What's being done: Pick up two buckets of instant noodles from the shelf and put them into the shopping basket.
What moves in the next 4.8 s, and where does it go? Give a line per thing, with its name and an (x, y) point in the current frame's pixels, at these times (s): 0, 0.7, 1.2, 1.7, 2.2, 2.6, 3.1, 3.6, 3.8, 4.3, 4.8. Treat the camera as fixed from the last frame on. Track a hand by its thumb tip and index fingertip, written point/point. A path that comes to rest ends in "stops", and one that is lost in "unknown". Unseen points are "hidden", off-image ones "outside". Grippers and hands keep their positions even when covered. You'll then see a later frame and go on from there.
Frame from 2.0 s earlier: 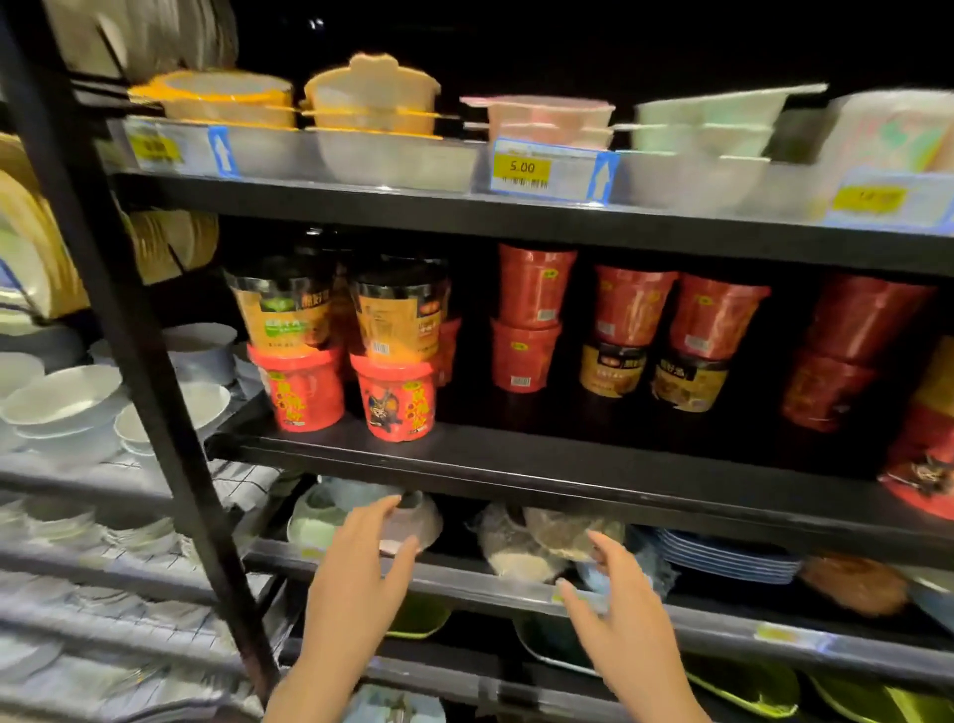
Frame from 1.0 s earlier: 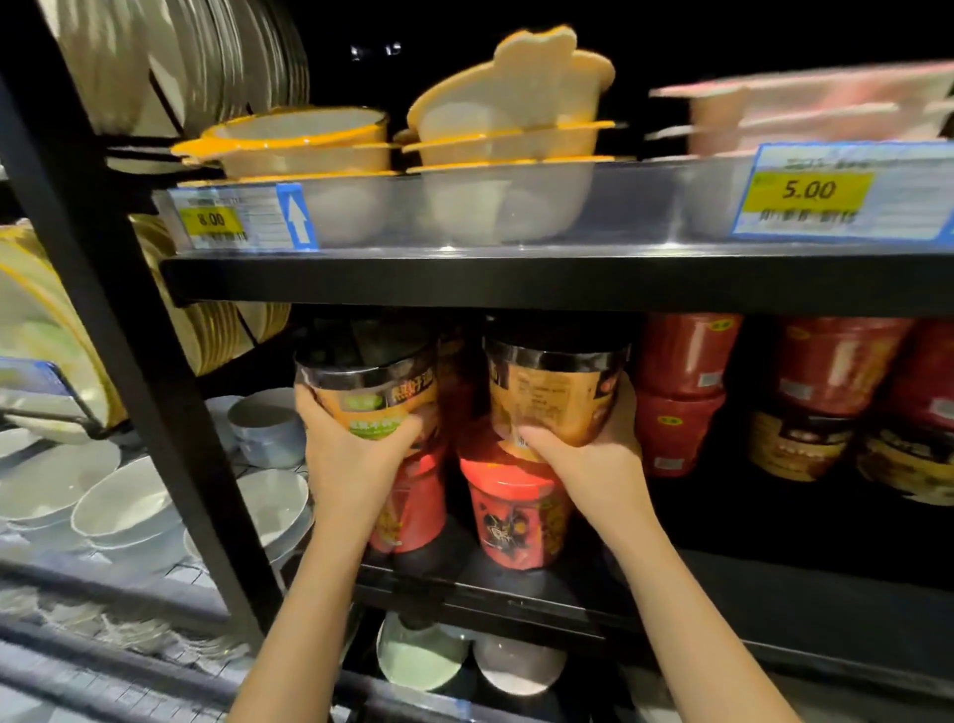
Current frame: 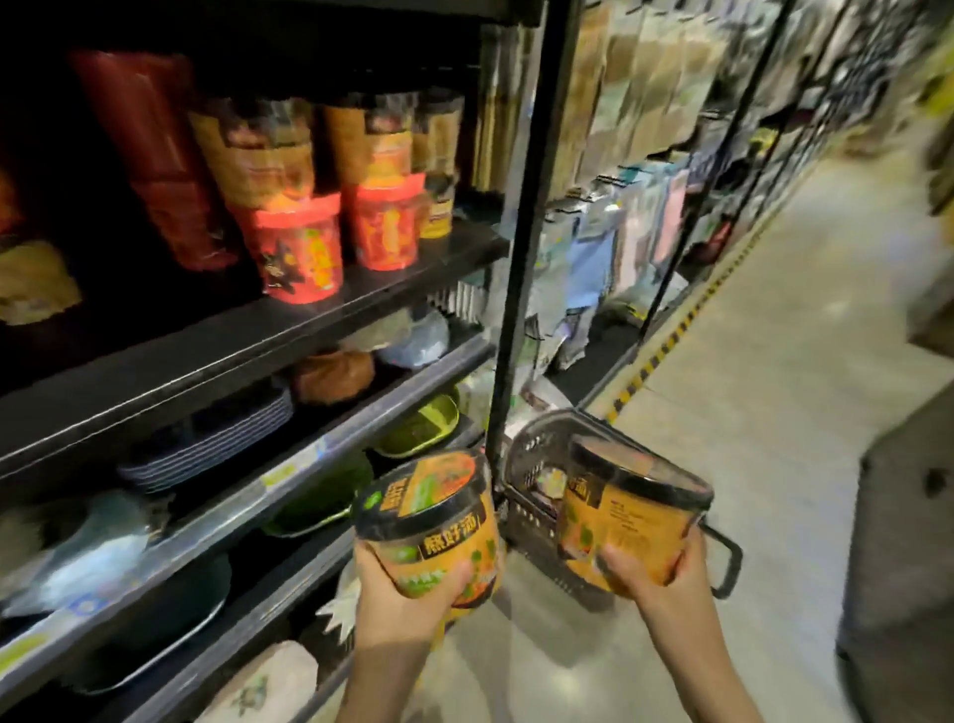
yellow noodle bucket with black lid and green label: (429, 534) (601, 378) (595, 441) (579, 493) (586, 496) (590, 490) (590, 506) (603, 550) (609, 565) (604, 572) (608, 575)
yellow noodle bucket with black lid: (629, 516) (692, 425) (662, 467) (629, 521) (621, 544) (622, 531) (621, 546) stops
left hand: (487, 558)/(389, 500) (614, 392)/(576, 377) (611, 454)/(571, 431) (588, 505)/(568, 482) (596, 504)/(572, 485) (600, 489)/(578, 474) (586, 487)/(581, 490) (591, 527)/(597, 520) (599, 542)/(598, 538) (587, 550)/(595, 543) (590, 547)/(599, 539)
right hand: (589, 553)/(648, 493) (665, 432)/(711, 429) (646, 459)/(676, 473) (613, 514)/(640, 525) (601, 542)/(637, 552) (618, 518)/(631, 538) (631, 543)/(633, 551) (632, 543)/(636, 547) (631, 545)/(635, 548) (629, 553)/(629, 549) (632, 553)/(634, 549)

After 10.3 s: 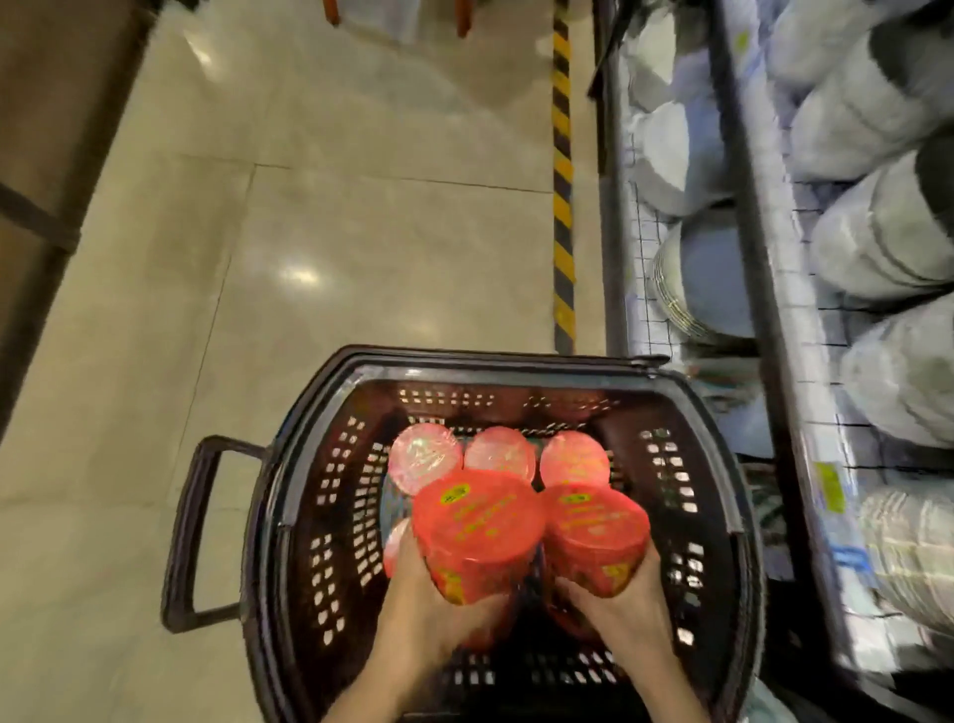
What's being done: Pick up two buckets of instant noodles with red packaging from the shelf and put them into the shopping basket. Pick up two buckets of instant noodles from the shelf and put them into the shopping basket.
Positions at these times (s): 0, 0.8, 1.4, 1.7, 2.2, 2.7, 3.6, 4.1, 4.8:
red noodle bucket: (477, 544) (510, 501) (519, 509) (516, 521) (517, 529) (512, 536) hidden hidden hidden
red noodle bucket: (593, 547) (582, 524) (579, 521) (577, 543) (576, 551) (572, 555) outside hidden hidden
left hand: (522, 597)/(474, 501) (525, 544)/(481, 498) (481, 549)/(472, 522) (476, 556)/(462, 527) (467, 571)/(462, 540) (459, 574)/(450, 543) outside unknown
right hand: (548, 585)/(625, 520) (556, 546)/(612, 519) (592, 534)/(594, 533) (592, 568)/(599, 558) (584, 583)/(597, 569) (577, 576)/(582, 576) outside unknown

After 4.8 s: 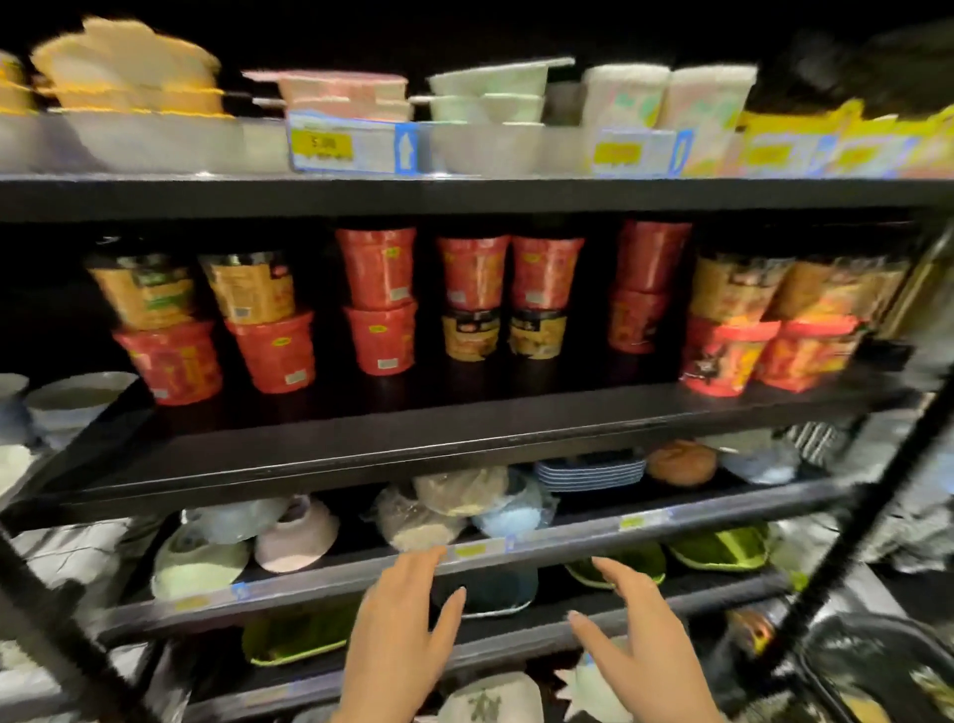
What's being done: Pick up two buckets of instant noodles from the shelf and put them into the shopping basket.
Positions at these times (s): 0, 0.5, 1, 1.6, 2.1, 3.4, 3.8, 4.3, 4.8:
yellow noodle bucket with black lid: (738, 286) (738, 286) (740, 277) (763, 272) outside (951, 653) (893, 688) (878, 697) (878, 699)
yellow noodle bucket with black lid: (824, 288) (824, 288) (826, 279) (868, 279) outside outside outside outside outside
left hand: (465, 568)/(450, 515) (657, 406)/(635, 374) (763, 295)/(693, 280) (797, 280)/(739, 272) outside/(935, 433) outside/(908, 632) outside/(857, 665) outside/(846, 681) (855, 700)/(850, 692)
right hand: (566, 605)/(584, 545) (751, 424)/(764, 386) (805, 302)/(893, 264) (824, 290)/(898, 262) outside outside outside outside outside

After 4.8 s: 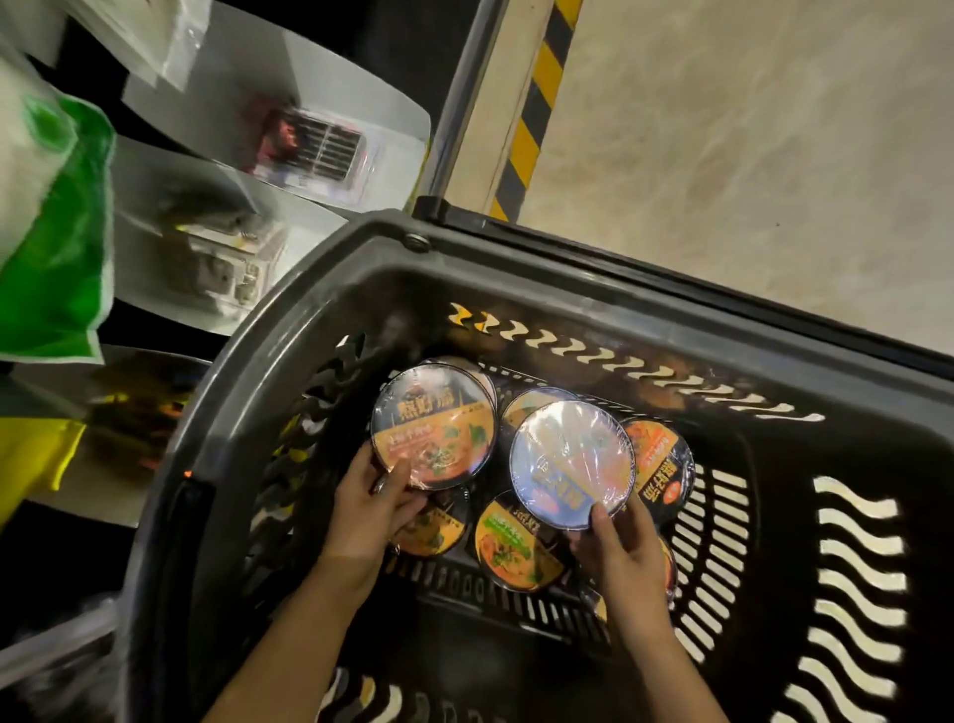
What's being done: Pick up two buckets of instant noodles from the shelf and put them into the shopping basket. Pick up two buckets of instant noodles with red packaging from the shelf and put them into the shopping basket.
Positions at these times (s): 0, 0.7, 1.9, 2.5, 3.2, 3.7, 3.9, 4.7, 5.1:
yellow noodle bucket with black lid: (434, 425) (439, 404) (439, 404) hidden hidden hidden hidden hidden hidden
yellow noodle bucket with black lid: (572, 464) (569, 444) (569, 444) hidden hidden hidden hidden hidden hidden
left hand: (409, 465)/(402, 433) (408, 448)/(380, 418) unknown
right hand: (589, 508)/(602, 480) (597, 490)/(629, 465) unknown

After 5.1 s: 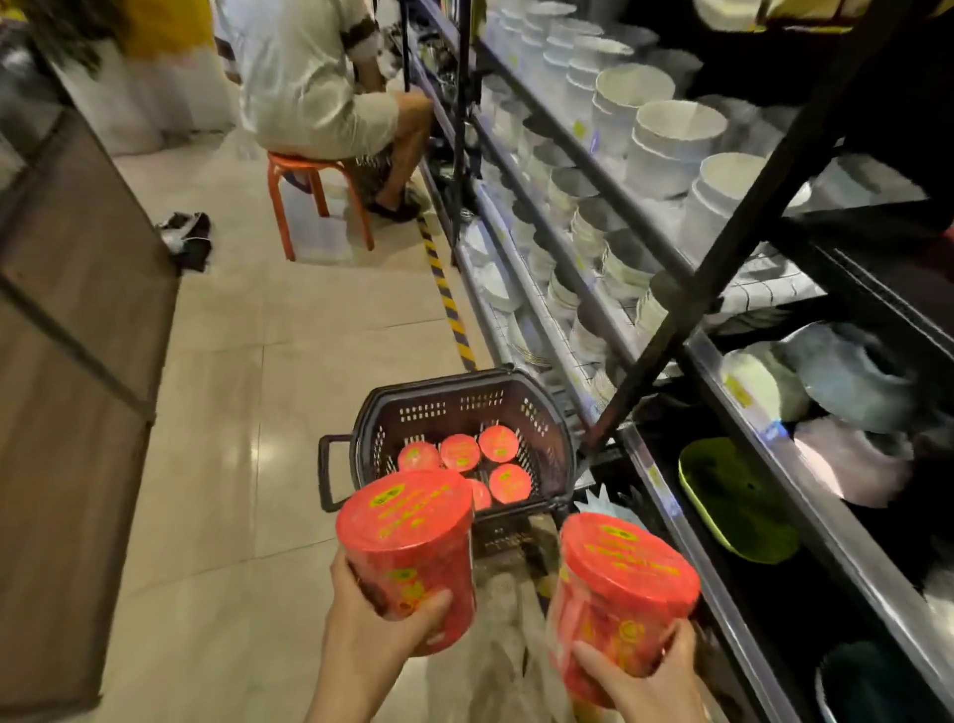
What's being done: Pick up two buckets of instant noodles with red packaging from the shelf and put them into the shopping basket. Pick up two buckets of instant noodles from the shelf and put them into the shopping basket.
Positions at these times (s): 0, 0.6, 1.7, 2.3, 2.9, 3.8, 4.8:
red noodle bucket: (408, 556) (409, 411) (417, 456) (417, 446) (416, 436) (416, 436) hidden
red noodle bucket: (619, 604) (521, 410) (493, 466) (484, 465) (487, 458) (487, 458) hidden
left hand: (453, 608)/(367, 525) (440, 410)/(383, 412) (437, 457)/(408, 458) (408, 458)/(399, 455) (413, 447)/(400, 446) (496, 318)/(480, 306) outside
right hand: (560, 669)/(642, 585) (489, 400)/(524, 378) (458, 467)/(467, 455) (477, 446)/(482, 440) (472, 436)/(482, 429) (552, 302)/(557, 274) outside

